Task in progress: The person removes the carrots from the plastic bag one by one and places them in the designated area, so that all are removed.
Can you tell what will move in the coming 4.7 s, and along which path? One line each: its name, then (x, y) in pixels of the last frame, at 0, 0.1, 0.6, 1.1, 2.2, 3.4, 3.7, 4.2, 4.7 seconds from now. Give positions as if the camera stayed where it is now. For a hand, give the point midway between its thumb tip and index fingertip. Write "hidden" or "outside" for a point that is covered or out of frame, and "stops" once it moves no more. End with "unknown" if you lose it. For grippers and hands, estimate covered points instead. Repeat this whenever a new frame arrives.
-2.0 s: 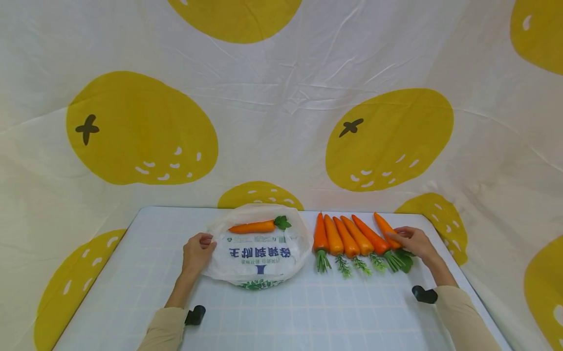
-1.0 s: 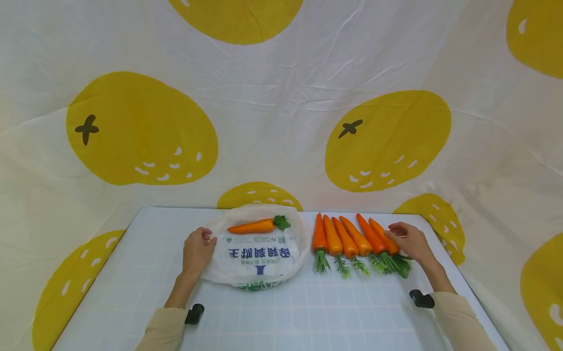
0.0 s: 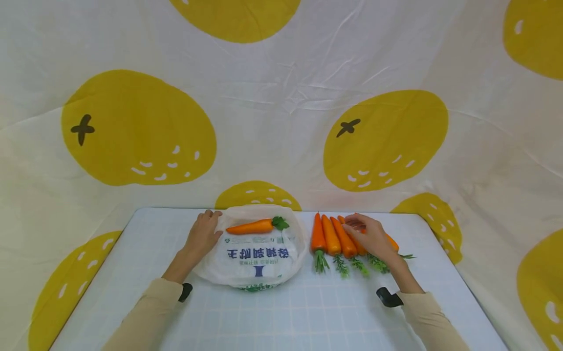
left hand: (218, 225) (219, 224) (224, 218) (230, 212) (229, 205) (229, 209) stops
right hand: (345, 226) (339, 226) (313, 225) (290, 226) (250, 235) (246, 232) (247, 232) (249, 236) (248, 237)

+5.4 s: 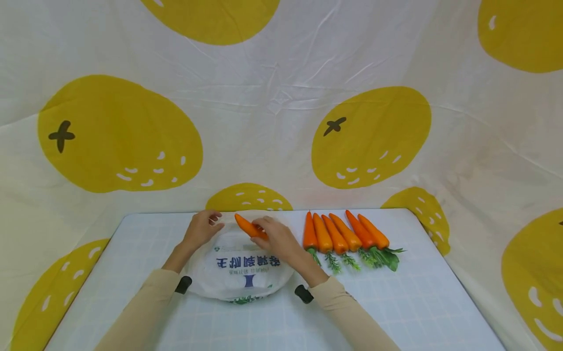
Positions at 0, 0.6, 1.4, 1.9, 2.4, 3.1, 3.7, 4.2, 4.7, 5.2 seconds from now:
orange carrot with green leaves: (252, 230) (265, 222) (291, 208) (313, 205) (335, 207) (366, 211) (383, 213) (395, 217) (403, 223) (397, 232)
left hand: (219, 222) (214, 219) (206, 230) (199, 240) (193, 251) (193, 260) stops
right hand: (249, 234) (262, 220) (292, 203) (317, 200) (341, 202) (372, 206) (389, 208) (400, 212) (410, 216) (402, 226)

